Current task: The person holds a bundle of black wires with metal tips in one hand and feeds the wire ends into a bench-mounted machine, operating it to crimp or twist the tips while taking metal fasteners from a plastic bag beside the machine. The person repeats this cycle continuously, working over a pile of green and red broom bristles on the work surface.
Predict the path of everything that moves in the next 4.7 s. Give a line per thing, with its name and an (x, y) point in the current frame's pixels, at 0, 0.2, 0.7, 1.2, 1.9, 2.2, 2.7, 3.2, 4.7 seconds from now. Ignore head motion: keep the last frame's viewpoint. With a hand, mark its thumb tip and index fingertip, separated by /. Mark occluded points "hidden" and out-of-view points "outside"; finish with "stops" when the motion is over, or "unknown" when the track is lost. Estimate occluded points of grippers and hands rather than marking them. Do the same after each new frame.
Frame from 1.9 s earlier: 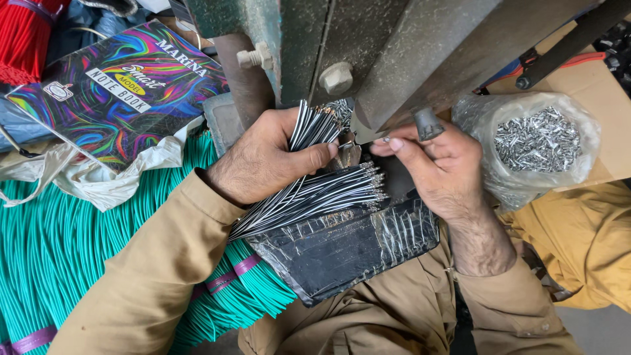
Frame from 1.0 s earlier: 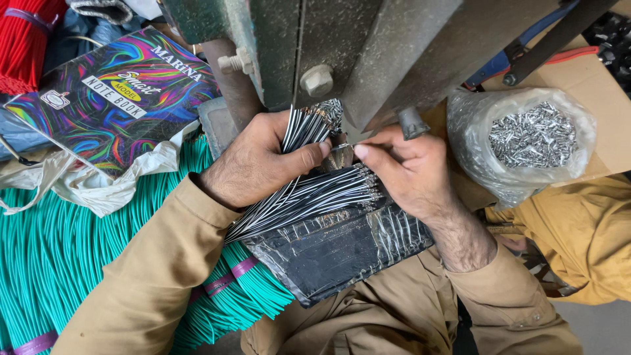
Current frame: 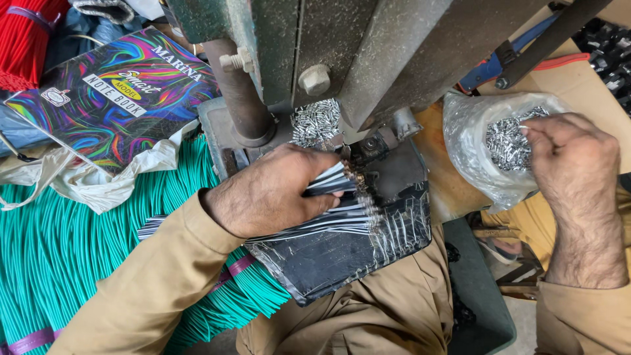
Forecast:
bundle of black and white wires with copper tips: (323, 183) (311, 163) (306, 151) (306, 148) (303, 142) (301, 140) (302, 139) (306, 140) (307, 142)
pinch of small silver metal terminals: (525, 130) (492, 147) (397, 195) stops
left hand: (339, 202)/(334, 182) (344, 186)/(330, 176) (336, 169)/(330, 172) (334, 169)/(337, 162) (329, 156)/(332, 153) (329, 153)/(332, 153) (330, 154)/(331, 153) (333, 160)/(332, 161) (336, 170)/(334, 155)
right hand: (531, 134)/(530, 130) (485, 152)/(478, 145) (420, 185)/(413, 174) (401, 193)/(400, 181) (369, 151)/(365, 147) (361, 148)/(358, 142) (360, 149)/(362, 146) (385, 182)/(389, 171) (384, 172)/(378, 162)

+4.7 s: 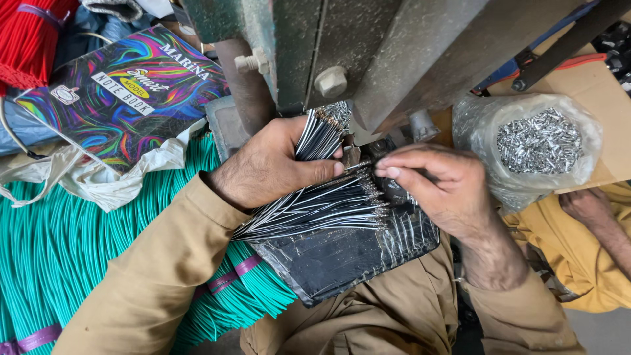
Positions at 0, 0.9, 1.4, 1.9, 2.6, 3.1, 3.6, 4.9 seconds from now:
left hand: (343, 170)/(341, 155) (338, 159)/(338, 152) (334, 154)/(330, 158) (336, 161)/(337, 159) (337, 154)/(336, 157) (336, 153)/(335, 153) (339, 162)/(335, 162) (342, 164)/(341, 157)
right hand: (392, 173)/(386, 162) (375, 146)/(381, 146) (372, 152)/(375, 151) (399, 183)/(395, 168) (375, 145)/(375, 141) (369, 150)/(370, 147) (401, 190)/(398, 184) (411, 185)/(409, 171)

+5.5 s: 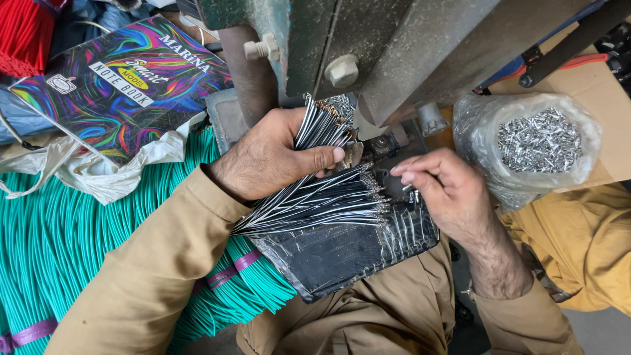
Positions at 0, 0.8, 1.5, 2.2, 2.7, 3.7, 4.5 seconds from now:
right hand: (409, 174)/(410, 171) (370, 145)/(367, 134) (389, 170)/(386, 160) (405, 159)/(397, 150) (378, 143)/(377, 138) (411, 195)/(414, 183) (371, 146)/(369, 137)

